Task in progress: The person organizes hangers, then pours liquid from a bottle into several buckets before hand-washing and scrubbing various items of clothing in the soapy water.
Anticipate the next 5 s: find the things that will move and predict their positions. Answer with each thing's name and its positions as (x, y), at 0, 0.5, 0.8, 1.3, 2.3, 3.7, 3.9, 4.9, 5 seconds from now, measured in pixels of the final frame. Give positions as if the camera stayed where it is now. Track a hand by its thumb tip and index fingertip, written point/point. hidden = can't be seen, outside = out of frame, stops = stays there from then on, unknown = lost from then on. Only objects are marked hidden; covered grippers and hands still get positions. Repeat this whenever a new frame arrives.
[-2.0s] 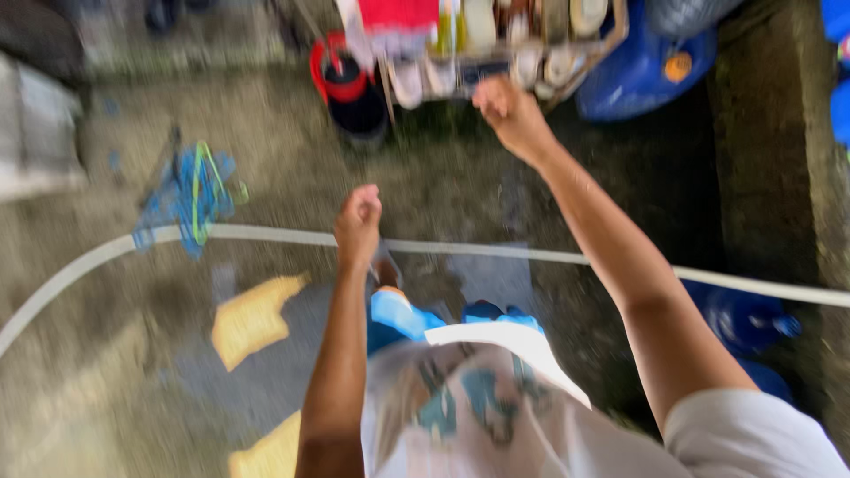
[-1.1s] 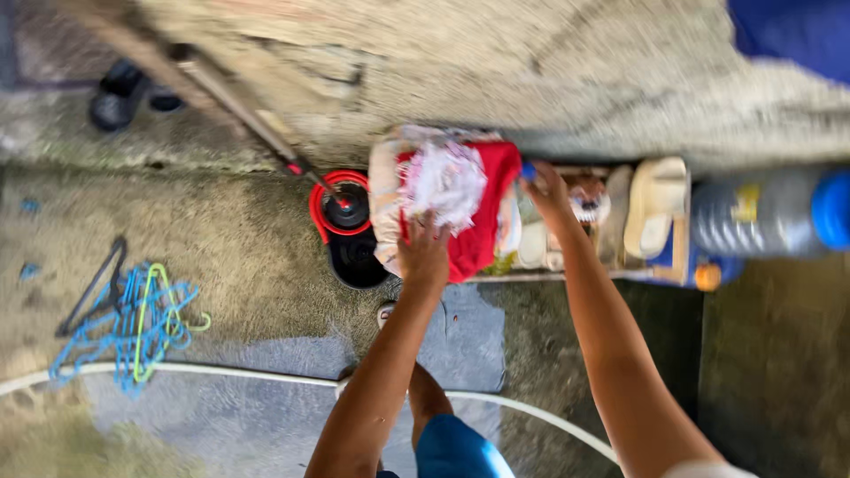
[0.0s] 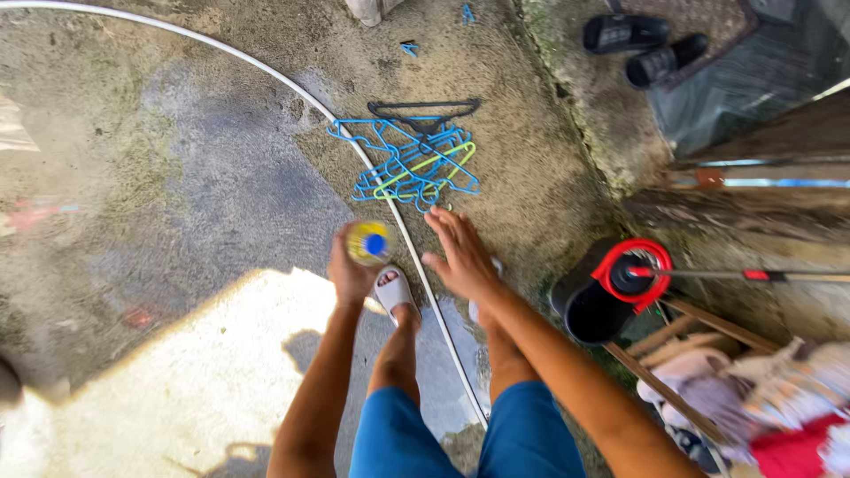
clear plastic bottle of yellow liquid: (369, 244) (293, 175) stops
blue bottle cap: (376, 244) (276, 172) stops
bunch of blue, green and black hangers: (412, 157) (412, 157) (410, 156) (416, 157) (479, 167) (512, 172) (517, 179) (502, 167) (503, 167)
left hand: (390, 255)/(354, 226) (308, 172)/(271, 173) (342, 205)/(315, 197) (417, 182)/(419, 177) (475, 170)/(475, 156) (444, 215)/(459, 200) (449, 215)/(458, 207) (475, 185)/(461, 158) (472, 193)/(463, 170)
right hand: (425, 256)/(430, 215) (443, 159)/(439, 152) (431, 157)/(429, 149) (417, 184)/(420, 172) (477, 170)/(477, 154) (524, 168)/(523, 162) (529, 175)/(528, 169) (481, 192)/(483, 190) (484, 192)/(486, 189)

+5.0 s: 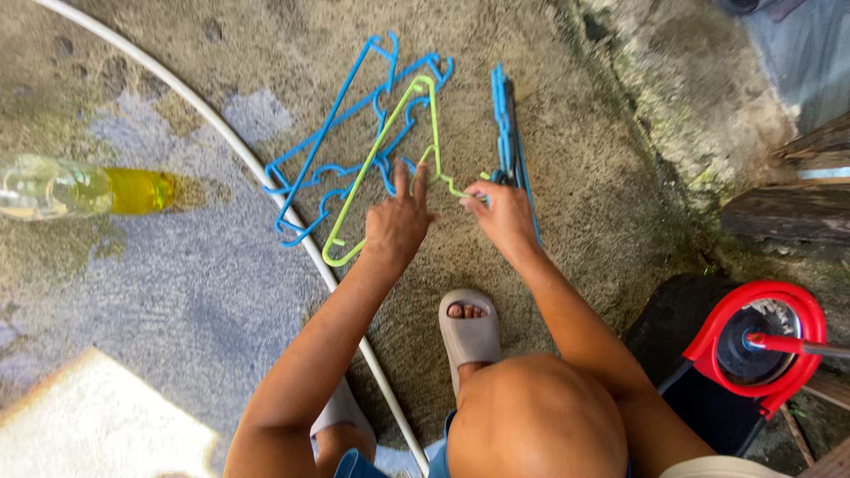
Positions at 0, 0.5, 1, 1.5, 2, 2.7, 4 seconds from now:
bunch of blue, green and black hangers: (498, 153) (526, 161) (477, 108) (518, 31) (469, 48) (471, 19) (534, 83)
blue clothespin: hidden hidden outside outside outside (328, 40) hidden
blue clothespin: hidden hidden hidden outside outside (336, 15) hidden
left hand: (438, 208)/(417, 162) (355, 183)/(359, 158) (439, 154)/(437, 114) (363, 9)/outside outside (319, 52)/(325, 33) (546, 87)/(519, 104)
right hand: (463, 203)/(466, 197) (527, 163)/(520, 142) (487, 117)/(518, 70) (517, 18)/outside (496, 48)/(500, 29) outside outside

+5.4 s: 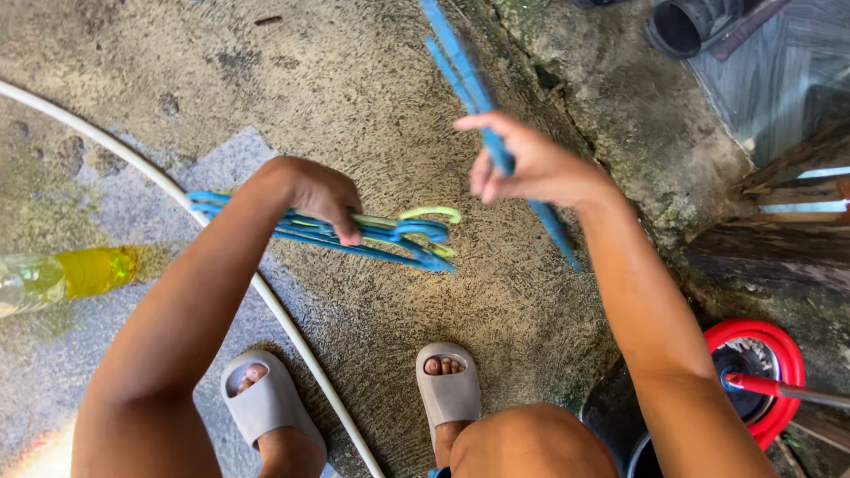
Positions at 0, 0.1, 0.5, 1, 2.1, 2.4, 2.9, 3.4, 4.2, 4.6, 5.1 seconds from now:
bunch of blue, green and black hangers: (385, 228) (380, 232) (323, 205) (143, 187) hidden hidden hidden hidden hidden hidden hidden
left hand: (355, 246)/(348, 241) (365, 249)/(358, 245) (112, 148)/(113, 152) outside unknown
right hand: (480, 192)/(464, 132) (430, 242)/(402, 160) (337, 203)/(322, 184) (149, 206)/(164, 193) unknown

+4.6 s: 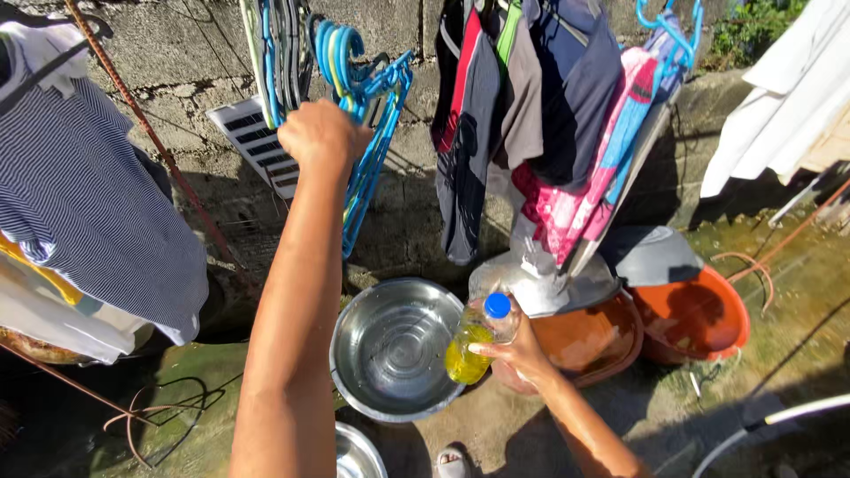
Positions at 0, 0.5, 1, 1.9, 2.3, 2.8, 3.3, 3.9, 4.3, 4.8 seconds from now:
clear plastic bottle of yellow liquid: (478, 341) (479, 259) (481, 264) outside outside hidden hidden hidden hidden hidden
blue bottle cap: (497, 305) (485, 232) (488, 241) outside outside hidden hidden hidden hidden hidden
bunch of blue, green and black hangers: (361, 119) (345, 23) (365, 25) hidden hidden hidden hidden hidden hidden hidden
left hand: (357, 134)/(331, 137) (348, 15)/(330, 25) (378, 29)/(354, 31) outside outside unknown
right hand: (474, 354)/(484, 309) (477, 263)/(473, 232) (479, 275)/(475, 245) outside outside unknown

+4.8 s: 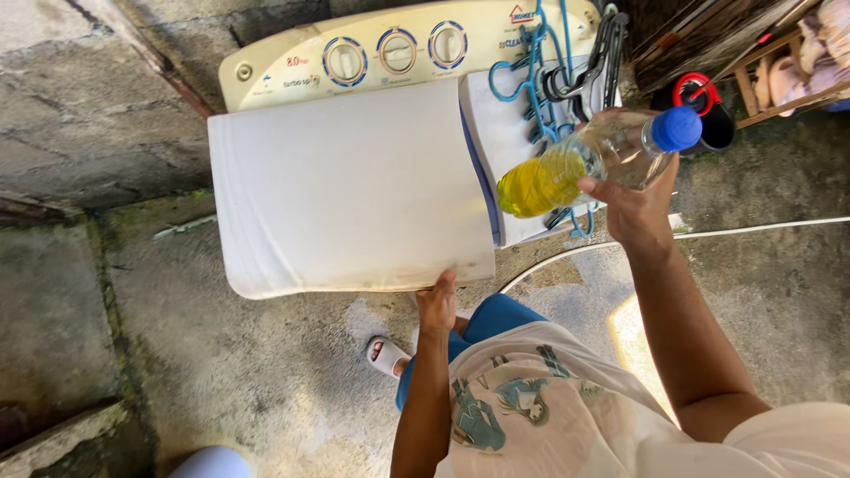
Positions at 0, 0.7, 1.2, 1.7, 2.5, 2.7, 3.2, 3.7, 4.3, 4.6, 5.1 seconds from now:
clear plastic bottle of yellow liquid: (592, 162) (569, 165) (527, 155) (514, 136) (280, 309) outside outside outside outside outside outside
blue bottle cap: (676, 129) (636, 130) (577, 115) (558, 99) (247, 278) outside outside outside outside outside outside
blue clothespin: hidden hidden (226, 237) (270, 205) (341, 154) stops
white washing machine lid: (352, 190) (353, 201) (359, 184) (328, 202) stops
left hand: (448, 274)/(437, 260) (313, 290)/(305, 302) (253, 220)/(240, 224) (259, 208)/(249, 213) (353, 295)/(253, 293) (253, 459)/outside outside outside outside outside outside
right hand: (579, 184)/(616, 116) (559, 188)/(584, 120) (516, 184)/(540, 121) (504, 172)/(530, 107) (308, 308)/(267, 231) outside outside outside outside outside outside

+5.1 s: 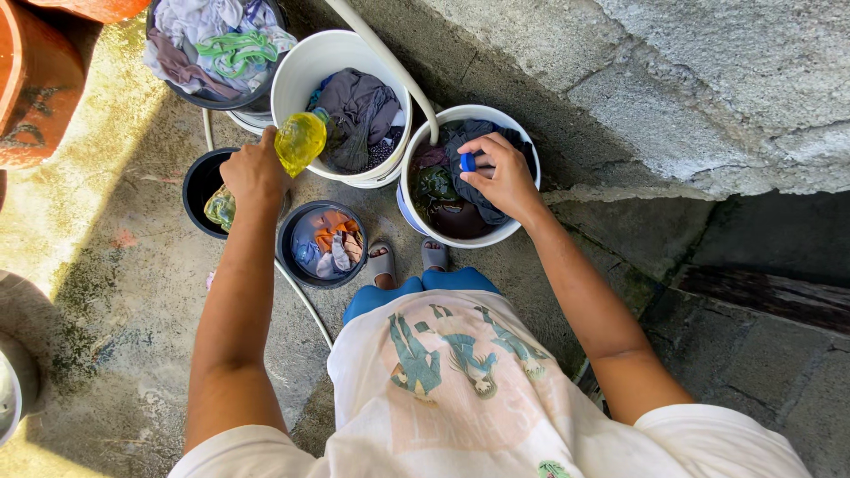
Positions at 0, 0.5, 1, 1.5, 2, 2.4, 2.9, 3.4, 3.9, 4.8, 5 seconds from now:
clear plastic bottle of yellow liquid: (276, 162) (279, 163) (145, 83) (152, 60) (435, 199) (563, 395) outside outside outside hidden hidden
blue bottle cap: (467, 162) (436, 155) (386, 153) (359, 134) (481, 194) outside outside outside outside hidden hidden
left hand: (272, 162)/(272, 130) (291, 190)/(253, 136) (170, 112)/(125, 63) (205, 93)/(122, 46) (412, 229)/(430, 167) (513, 387)/(566, 357) outside outside outside (418, 37)/outside (405, 7)/outside
right hand: (463, 177)/(461, 152) (441, 174)/(437, 150) (408, 177)/(402, 155) (387, 161)/(387, 137) (479, 206)/(488, 175) (627, 434)/(640, 415) outside outside outside (475, 235)/(480, 191) (459, 220)/(460, 169)

